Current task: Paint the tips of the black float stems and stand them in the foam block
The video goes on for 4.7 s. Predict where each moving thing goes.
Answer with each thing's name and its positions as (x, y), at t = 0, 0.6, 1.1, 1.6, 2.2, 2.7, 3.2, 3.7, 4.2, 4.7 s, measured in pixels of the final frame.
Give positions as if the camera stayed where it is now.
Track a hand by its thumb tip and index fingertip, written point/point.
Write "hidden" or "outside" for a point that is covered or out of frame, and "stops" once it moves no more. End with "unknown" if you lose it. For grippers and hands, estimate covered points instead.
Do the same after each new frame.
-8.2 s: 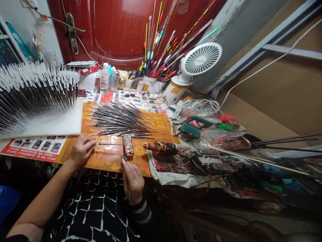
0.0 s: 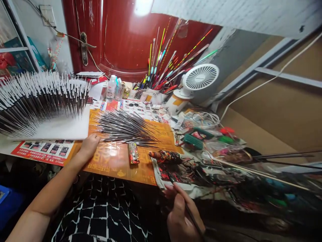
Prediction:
thin dark paintbrush: (185, 205) (166, 195) (145, 164) (146, 164) (114, 183) (110, 180) stops
black float stem: (111, 141) (110, 149) (111, 149) (113, 148) (115, 152) stops
left hand: (97, 140)/(99, 143) (92, 147)/(97, 147) (97, 148)/(100, 146) (100, 146)/(104, 146) (103, 151)/(105, 150) stops
right hand: (177, 195)/(174, 185) (158, 185)/(156, 176) (141, 165)/(145, 153) (142, 165)/(147, 154) (112, 179)/(110, 171) (109, 177)/(106, 169) stops

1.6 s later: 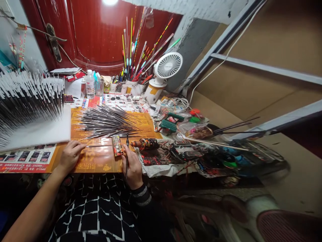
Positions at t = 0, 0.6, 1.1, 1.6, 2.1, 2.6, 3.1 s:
thin dark paintbrush: (127, 156) (99, 181) (95, 178) stops
left hand: (82, 147)/(87, 146) (86, 151)/(89, 150) stops
right hand: (124, 157)/(126, 146) (98, 177)/(92, 170) (95, 175)/(89, 169) stops

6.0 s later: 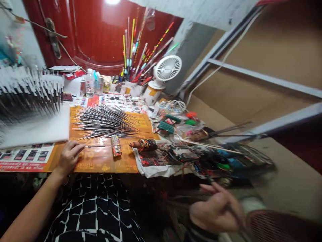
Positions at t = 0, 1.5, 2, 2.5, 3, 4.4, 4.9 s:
thin dark paintbrush: hidden (116, 177) (116, 177) (116, 177) (116, 177) hidden (118, 185)
black float stem: (96, 147) (96, 148) (96, 147) (96, 147) (96, 147) (35, 103) hidden
left hand: (82, 148)/(86, 145) (82, 149)/(86, 147) (82, 148)/(86, 147) (81, 148)/(85, 147) (82, 148)/(85, 147) (29, 96)/(35, 104) (39, 105)/(46, 106)

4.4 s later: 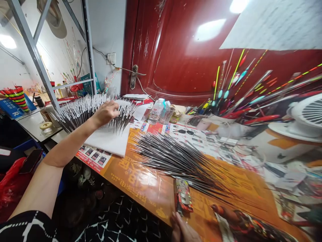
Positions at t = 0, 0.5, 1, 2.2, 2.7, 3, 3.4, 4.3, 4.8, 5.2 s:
thin dark paintbrush: hidden outside outside (203, 211) (202, 211) (203, 211) (195, 239) (182, 232) (183, 232) (182, 235)
black float stem: hidden hidden (177, 171) (152, 171) (152, 171) (152, 171) (154, 174) stops
left hand: (115, 111)/(115, 116) (119, 118)/(122, 119) (163, 167)/(161, 170) (136, 164)/(138, 164) (136, 164)/(139, 164) (135, 164)/(138, 164) (137, 166)/(140, 167) stops

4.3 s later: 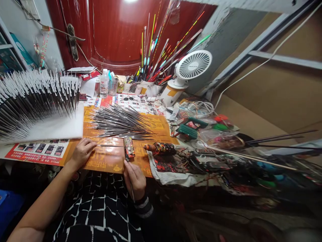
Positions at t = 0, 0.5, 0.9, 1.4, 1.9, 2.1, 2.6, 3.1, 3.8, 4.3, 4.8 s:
thin dark paintbrush: (130, 177) (130, 177) (130, 179) (130, 179) (131, 179) (135, 182) outside (315, 198) outside outside (117, 185)
right hand: (126, 170)/(126, 162) (127, 170)/(128, 162) (126, 170)/(126, 163) (126, 170)/(125, 162) (127, 169)/(128, 162) (131, 172)/(130, 165) (317, 211)/(288, 197) (284, 181)/(267, 178) (314, 198)/(293, 193) (302, 209)/(290, 203) (116, 180)/(112, 173)

